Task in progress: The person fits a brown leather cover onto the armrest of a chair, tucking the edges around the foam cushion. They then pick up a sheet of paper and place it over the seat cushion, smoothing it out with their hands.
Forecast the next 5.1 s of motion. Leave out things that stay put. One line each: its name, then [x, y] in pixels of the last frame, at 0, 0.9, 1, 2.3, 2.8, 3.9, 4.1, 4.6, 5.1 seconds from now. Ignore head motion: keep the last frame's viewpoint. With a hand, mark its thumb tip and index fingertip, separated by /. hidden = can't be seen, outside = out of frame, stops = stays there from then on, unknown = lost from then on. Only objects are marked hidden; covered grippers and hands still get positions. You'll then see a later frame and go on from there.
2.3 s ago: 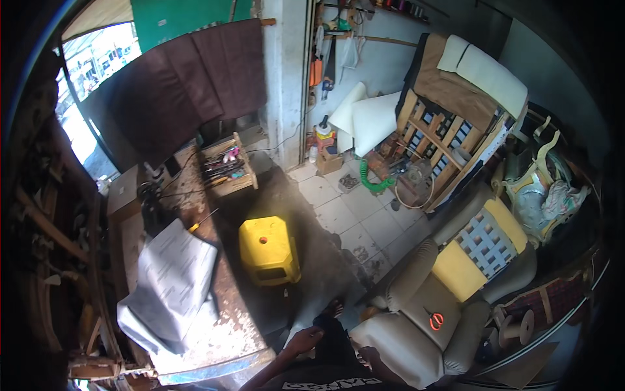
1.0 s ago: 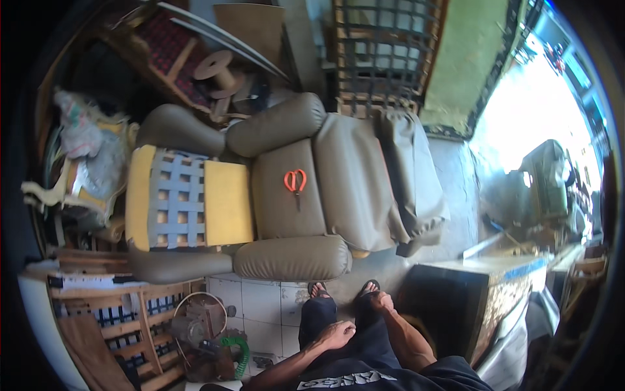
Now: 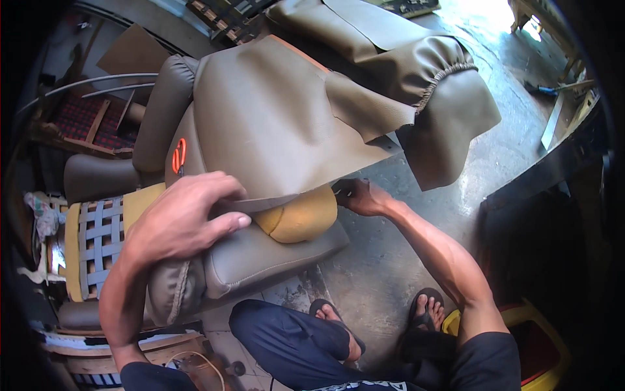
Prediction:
brown leather cover sheet: [273, 127] [276, 117] [277, 116] [272, 122] [271, 123] [274, 119] [266, 115] [271, 110] [265, 112]
left hand: [241, 231]/[234, 203] [272, 250]/[267, 219] [272, 248]/[267, 218] [271, 226]/[266, 211] [271, 225]/[265, 210] [276, 221]/[269, 208] [272, 223]/[267, 210] stops
right hand: [337, 199]/[335, 191] [342, 181]/[343, 181] [341, 188]/[344, 190] [343, 204]/[343, 192] [343, 204]/[347, 197] [342, 204]/[338, 200] [339, 204]/[333, 196] [341, 200]/[340, 197] [339, 201]/[338, 195]

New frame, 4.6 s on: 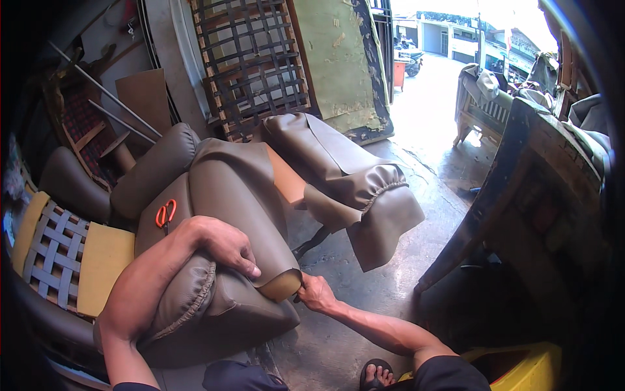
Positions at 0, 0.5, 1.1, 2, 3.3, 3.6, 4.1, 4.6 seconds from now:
right hand: [295, 283]/[293, 281] [293, 284]/[291, 280] [297, 283]/[294, 278] [295, 281]/[294, 279] [296, 283]/[292, 278] [289, 282]/[280, 283] stops

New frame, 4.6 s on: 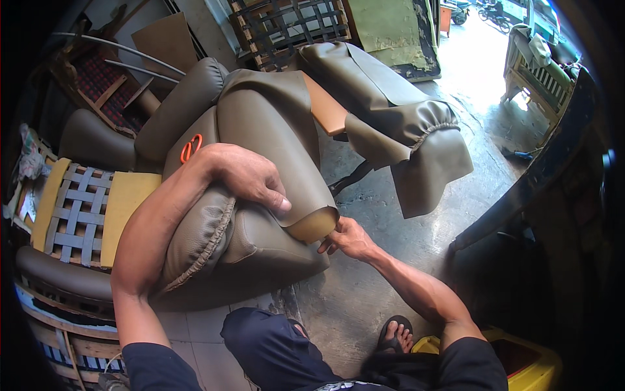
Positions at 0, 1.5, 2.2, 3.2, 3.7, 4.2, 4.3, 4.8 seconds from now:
right hand: [322, 228]/[313, 223] [321, 229]/[315, 226] [322, 231]/[318, 231] outside [431, 376]/outside [425, 385]/outside [429, 389]/outside [407, 388]/outside

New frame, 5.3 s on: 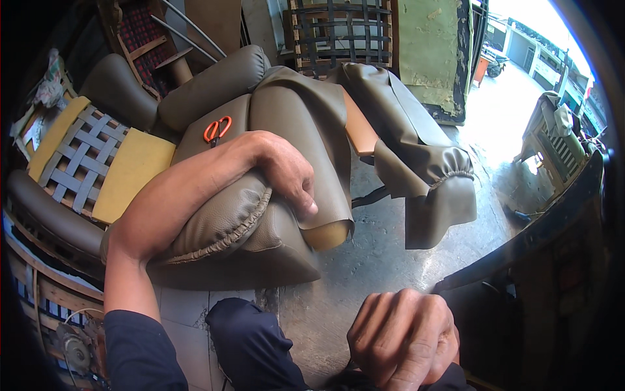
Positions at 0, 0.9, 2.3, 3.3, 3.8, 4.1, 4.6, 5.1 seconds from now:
right hand: [416, 390]/outside [425, 387]/outside [418, 388]/outside [410, 388]/outside [367, 356]/[335, 360] [303, 382]/[282, 338] outside outside

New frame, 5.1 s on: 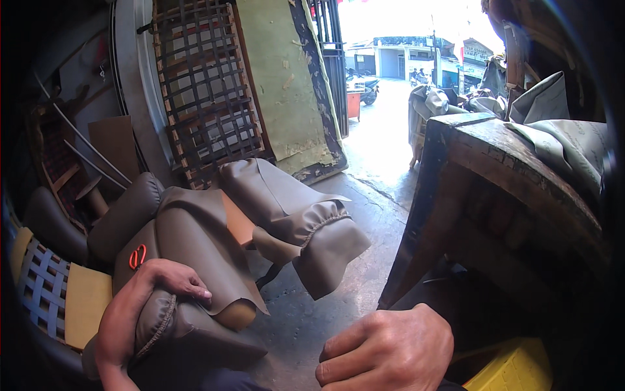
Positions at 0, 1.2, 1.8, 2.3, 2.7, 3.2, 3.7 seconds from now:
left hand: [182, 283]/[207, 298] [178, 282]/[207, 297] [179, 281]/[207, 295] [177, 277]/[206, 290] [177, 275]/[206, 286] [176, 273]/[205, 284] [176, 271]/[205, 280]
right hand: outside outside/[309, 389] outside outside outside outside outside

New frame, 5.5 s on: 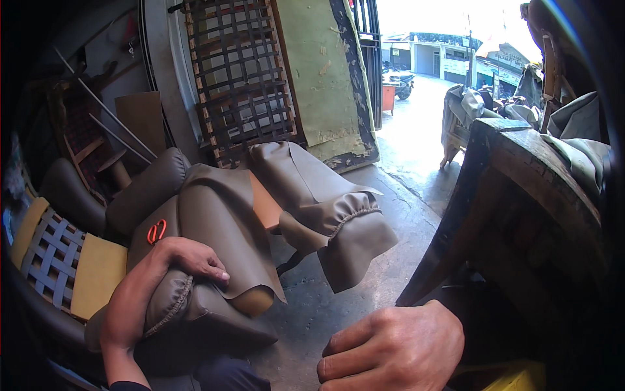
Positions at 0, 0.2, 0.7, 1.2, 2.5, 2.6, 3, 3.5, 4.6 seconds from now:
left hand: [198, 250]/[232, 257] [193, 250]/[231, 256] [199, 248]/[234, 253] [201, 247]/[237, 250] [230, 279]/[225, 282] stops
right hand: outside outside outside outside [273, 271]/[259, 273] [274, 261]/[255, 257] [277, 278]/[257, 279] [273, 249]/[249, 235] outside

